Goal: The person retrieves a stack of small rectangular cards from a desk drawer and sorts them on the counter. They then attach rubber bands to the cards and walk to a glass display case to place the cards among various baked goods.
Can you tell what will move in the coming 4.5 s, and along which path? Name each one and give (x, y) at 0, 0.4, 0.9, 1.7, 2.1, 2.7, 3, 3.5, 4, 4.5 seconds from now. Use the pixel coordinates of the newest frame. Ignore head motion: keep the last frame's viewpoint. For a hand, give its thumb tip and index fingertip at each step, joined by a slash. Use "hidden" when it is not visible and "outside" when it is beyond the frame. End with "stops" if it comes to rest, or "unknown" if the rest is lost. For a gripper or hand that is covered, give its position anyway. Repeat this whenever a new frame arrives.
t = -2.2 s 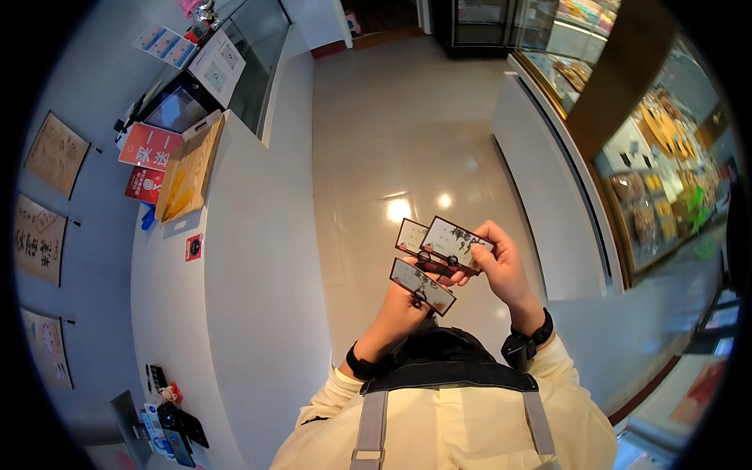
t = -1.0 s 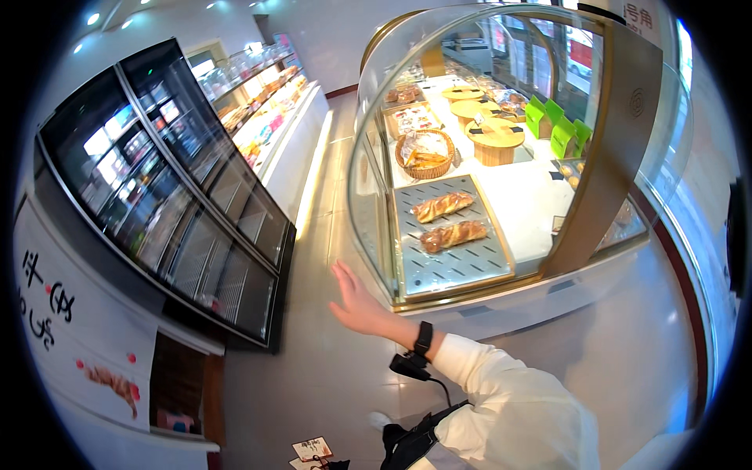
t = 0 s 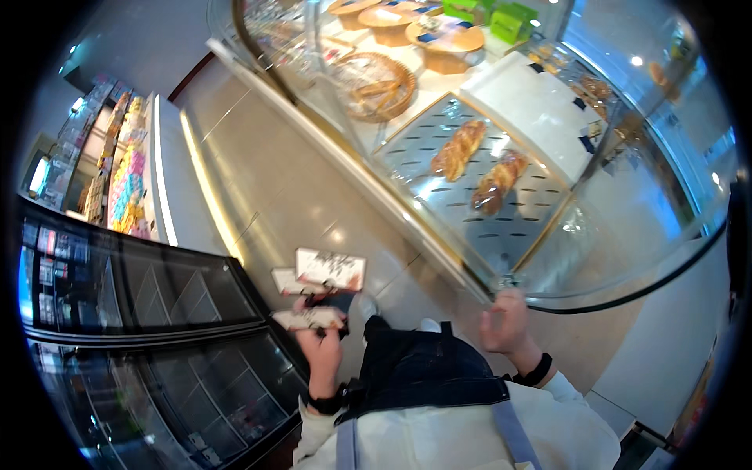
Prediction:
price card with bold writing on black clip stand: (329, 269) (340, 186) (325, 182) (451, 178) (540, 118) (544, 108) stops
price card with faint writing on black clip stand: (294, 282) (291, 189) (276, 182) (281, 193) (290, 200) (297, 202) (293, 191) (239, 216) (209, 165) (208, 127)
brown-edged price card on black clip stand: (308, 318) (294, 226) (277, 218) (273, 217) (275, 220) (286, 223) (281, 211) (232, 236) (211, 188) (207, 145)
curved sliding glass door: (470, 159) (443, 134) (399, 70) (339, 9) (339, 9) (339, 9) (354, 19) (432, 43) (507, 128) (525, 171)
left hand: (333, 313)/(316, 293) (308, 228)/(305, 218) (289, 222)/(285, 211) (292, 221)/(299, 219) (290, 223)/(297, 226) (301, 226)/(308, 232) (295, 217)/(301, 218) (244, 238)/(249, 232) (213, 193)/(217, 180) (211, 146)/(215, 138)
right hand: (489, 311)/(496, 307) (496, 284)/(502, 289) (434, 203)/(435, 202) (460, 174)/(459, 171) (547, 120)/(549, 119) (544, 113)/(554, 108) (355, 167)/(350, 157) (402, 181)/(401, 173) (513, 264)/(516, 256) (493, 291)/(501, 294)

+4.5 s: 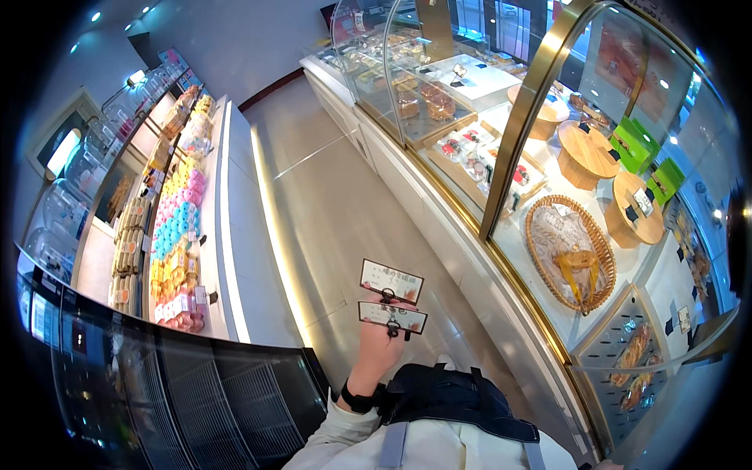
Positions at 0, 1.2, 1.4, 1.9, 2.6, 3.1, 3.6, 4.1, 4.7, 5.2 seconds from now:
price card with faint writing on black clip stand: (391, 282) (290, 121) (281, 115) (327, 61) (438, 52) (450, 63) (449, 59) (444, 59) (438, 56) (438, 56)
brown-edged price card on black clip stand: (391, 317) (286, 137) (276, 127) (282, 77) (311, 63) (307, 62) (309, 60) (305, 61) (308, 62) (314, 54)
left hand: (399, 322)/(409, 312) (283, 140)/(286, 132) (277, 128)/(281, 122) (285, 80)/(289, 77) (313, 63)/(316, 66) (308, 64)/(312, 67) (311, 63)/(312, 65) (309, 64)/(310, 67) (311, 64)/(315, 67) (316, 54)/(320, 57)
right hand: (603, 455)/(606, 456) (288, 113)/(288, 116) (283, 108)/(282, 110) (326, 58)/(326, 58) (441, 54)/(441, 54) (458, 62)/(458, 63) (455, 57)/(455, 59) (450, 58)/(451, 60) (417, 59)/(418, 63) (352, 53)/(354, 55)

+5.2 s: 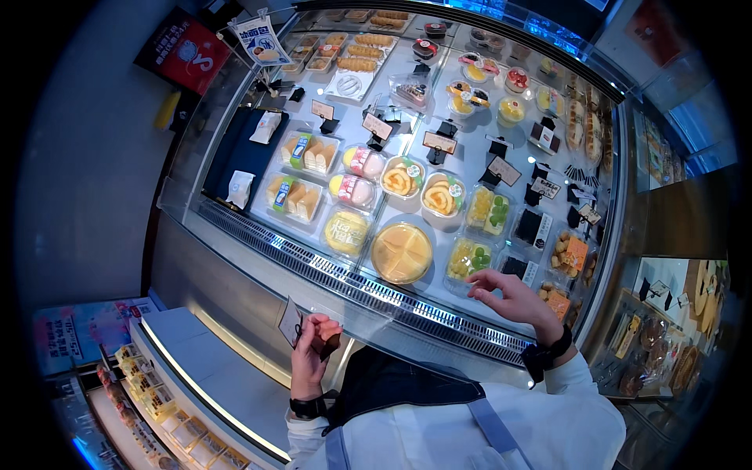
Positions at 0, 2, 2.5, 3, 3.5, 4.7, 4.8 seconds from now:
brown-edged price card on black clip stand: (290, 322) (115, 192) (156, 105) (193, 54) outside outside outside
left hand: (306, 323)/(321, 318) (114, 199)/(118, 195) (151, 114)/(154, 114) (189, 59)/(190, 60) outside outside outside
right hand: (477, 294)/(470, 283) (158, 185)/(159, 183) (188, 156)/(195, 155) (209, 53)/(216, 50) (258, 13)/(262, 15) outside outside

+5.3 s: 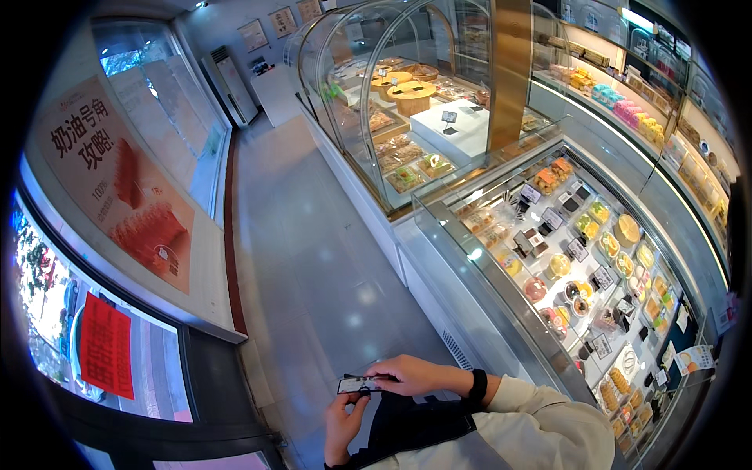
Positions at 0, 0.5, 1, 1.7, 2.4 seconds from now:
brown-edged price card on black clip stand: (358, 384) (358, 238) (322, 173) (358, 170) (338, 149)
left hand: (366, 397)/(363, 395) (301, 228)/(304, 219) (287, 163)/(289, 155) (317, 135)/(322, 136) (331, 136)/(341, 133)
right hand: (379, 385)/(366, 375) (365, 241)/(364, 238) (329, 175)/(328, 174) (364, 167)/(362, 166) (346, 147)/(343, 148)

